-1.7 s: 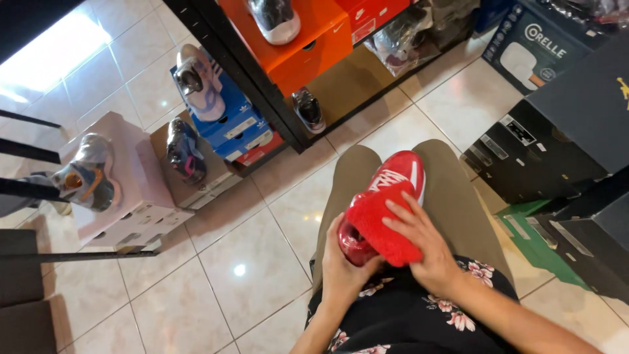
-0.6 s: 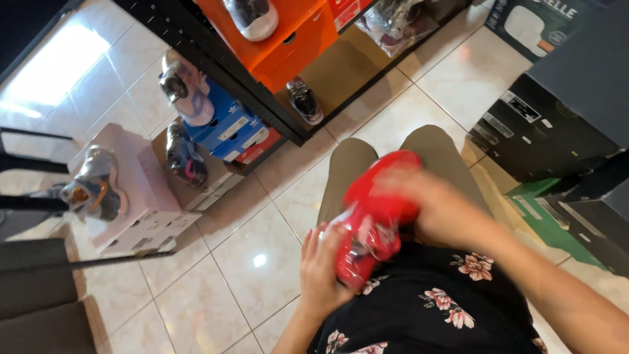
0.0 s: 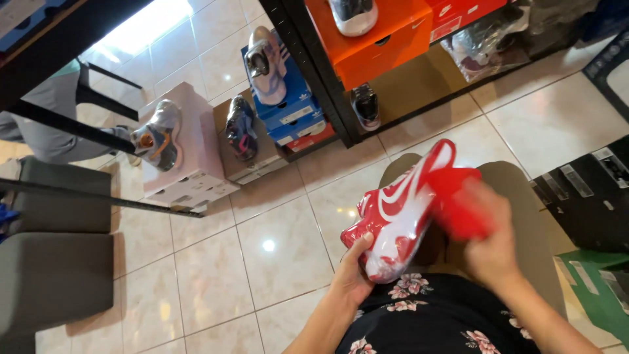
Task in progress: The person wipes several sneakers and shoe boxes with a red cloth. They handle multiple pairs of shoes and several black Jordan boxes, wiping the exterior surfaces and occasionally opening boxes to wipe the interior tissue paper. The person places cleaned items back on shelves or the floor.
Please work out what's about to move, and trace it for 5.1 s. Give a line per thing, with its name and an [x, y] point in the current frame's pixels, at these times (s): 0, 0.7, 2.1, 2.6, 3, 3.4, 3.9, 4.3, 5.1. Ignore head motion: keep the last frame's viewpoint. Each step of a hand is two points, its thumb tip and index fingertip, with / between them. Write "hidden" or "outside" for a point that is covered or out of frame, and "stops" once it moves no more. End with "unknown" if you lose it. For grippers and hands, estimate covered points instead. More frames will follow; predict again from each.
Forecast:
red cloth: [456, 202] [479, 194] hidden hidden hidden [581, 200] [476, 213] [417, 232] [409, 224]
red sneaker with white swoosh: [401, 211] [419, 75] [408, 95] [402, 88] stops
black, red and white sneaker: [366, 106] [366, 106] [366, 106] [361, 113] [389, 126] [424, 150] [399, 241] [380, 246] [373, 227]
left hand: [370, 239]/[377, 233] [393, 119]/[375, 105] [387, 107]/[391, 109] [368, 118]/[347, 123] [380, 125]/[383, 135] [380, 171]/[394, 176] [361, 277]/[353, 226] [364, 288]/[341, 238] [349, 256]/[340, 238]
right hand: [461, 222]/[460, 193] [483, 206]/[489, 194] unknown

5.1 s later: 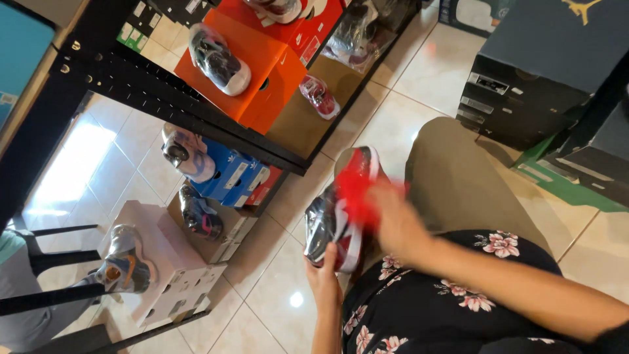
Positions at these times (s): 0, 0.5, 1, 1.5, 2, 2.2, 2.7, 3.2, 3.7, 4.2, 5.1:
red cloth: [362, 195] [361, 190] [396, 152] [438, 212] [428, 223] [439, 221] [464, 215] [414, 232] [370, 238] [361, 245] [393, 178]
black, red and white sneaker: [339, 214] [345, 223] [348, 210] [520, 33] [583, 6] stops
white sneaker with red accents: hidden hidden outside outside outside outside [573, 92] [356, 189] [368, 205] [388, 216] [358, 219]
left hand: [331, 250]/[320, 240] [349, 270]/[314, 239] [343, 257]/[313, 231] [491, 74]/[463, 60] [611, 59]/[568, 2] outside [495, 104]/[520, 95] [338, 227]/[348, 211] [365, 264]/[323, 235] [374, 282]/[363, 265] [368, 267]/[324, 241]
right hand: [378, 218]/[362, 198] [376, 200]/[366, 190] [414, 159]/[405, 143] [461, 236]/[444, 209] [433, 241]/[419, 215] [427, 246]/[420, 228] [480, 228]/[477, 206] [422, 224]/[419, 196] [379, 254]/[358, 230] [378, 262]/[353, 247] [403, 196]/[388, 167]

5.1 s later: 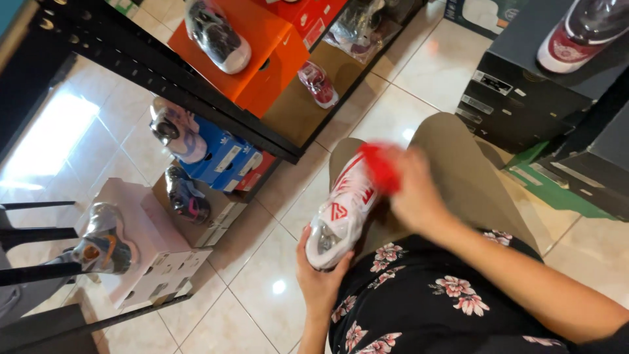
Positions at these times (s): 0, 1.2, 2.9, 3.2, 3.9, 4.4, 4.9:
red cloth: [381, 167] [366, 194] hidden [424, 187] outside outside outside
white sneaker with red accents: [344, 208] [354, 204] [307, 107] [293, 105] stops
black Jordan shoe box: [599, 157] [599, 157] [599, 157] [599, 157] [599, 157] outside outside
left hand: [351, 256]/[309, 228] [359, 260]/[315, 218] [309, 113]/[291, 123] [306, 138]/[302, 138] [493, 157]/[496, 134] [571, 145]/[529, 151] [600, 162]/[558, 137]
right hand: [390, 186]/[377, 156] [370, 220]/[347, 192] unknown

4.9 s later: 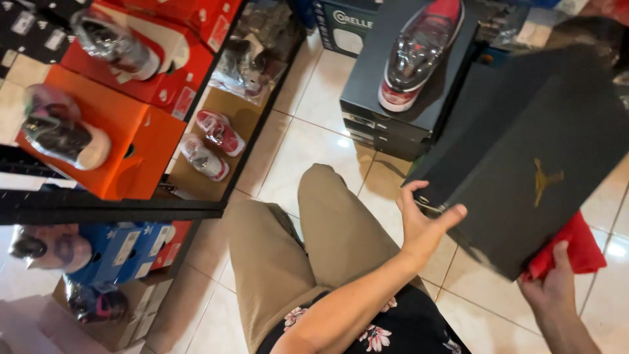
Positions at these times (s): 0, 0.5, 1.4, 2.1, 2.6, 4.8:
red cloth: [572, 248] [538, 278] [232, 296] [235, 313] [238, 231] [276, 236]
black Jordan shoe box: [531, 167] [486, 191] [288, 219] [275, 222] [277, 222] [217, 291]
left hand: [459, 211]/[427, 185] [355, 271]/[328, 214] [189, 267]/[211, 261] [182, 219]/[202, 206] [176, 213]/[189, 198] [110, 213]/[52, 203]
right hand: [565, 243]/[547, 235] [512, 283]/[506, 256] [267, 316]/[210, 296] [265, 318]/[218, 320] [265, 252]/[235, 228] [267, 228]/[280, 224]

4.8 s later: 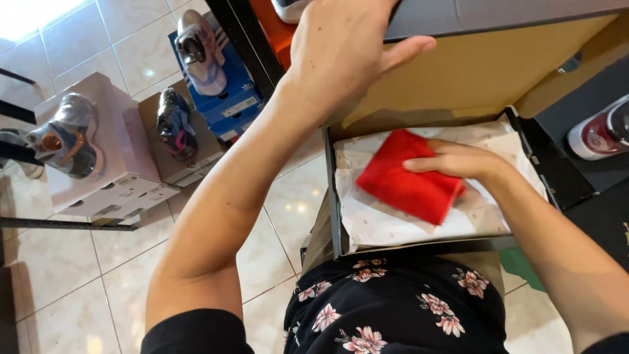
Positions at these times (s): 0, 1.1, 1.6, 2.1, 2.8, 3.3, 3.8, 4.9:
red cloth: [409, 177] [409, 171] [453, 266] [411, 308] [434, 216] [387, 193] [559, 250] [348, 176]
black Jordan shoe box: [437, 167] hidden [410, 161] [411, 161] [414, 165] [440, 168] [405, 175] [450, 176]
white tissue paper: [437, 197] [425, 197] [433, 221] [460, 248] [436, 187] [459, 194] hidden hidden
right hand: [414, 164]/[414, 170] [413, 165]/[423, 172] [459, 261]/[436, 248] [449, 311]/[436, 291] [460, 240]/[420, 214] [413, 219]/[391, 179] [528, 265]/[508, 277] [373, 195]/[339, 164]

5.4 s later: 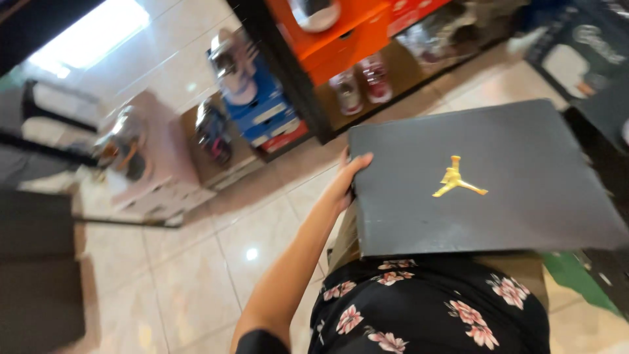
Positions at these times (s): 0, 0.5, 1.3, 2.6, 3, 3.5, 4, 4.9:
black Jordan shoe box: [472, 182] [467, 185] [444, 105] [499, 96] [507, 105] stops
left hand: [371, 154]/[345, 147] [350, 149]/[347, 157] [347, 118]/[339, 122] [444, 94]/[418, 111] [446, 95]/[444, 117] [445, 147]/[441, 142] [575, 197]/[560, 191] [590, 252]/[539, 250]

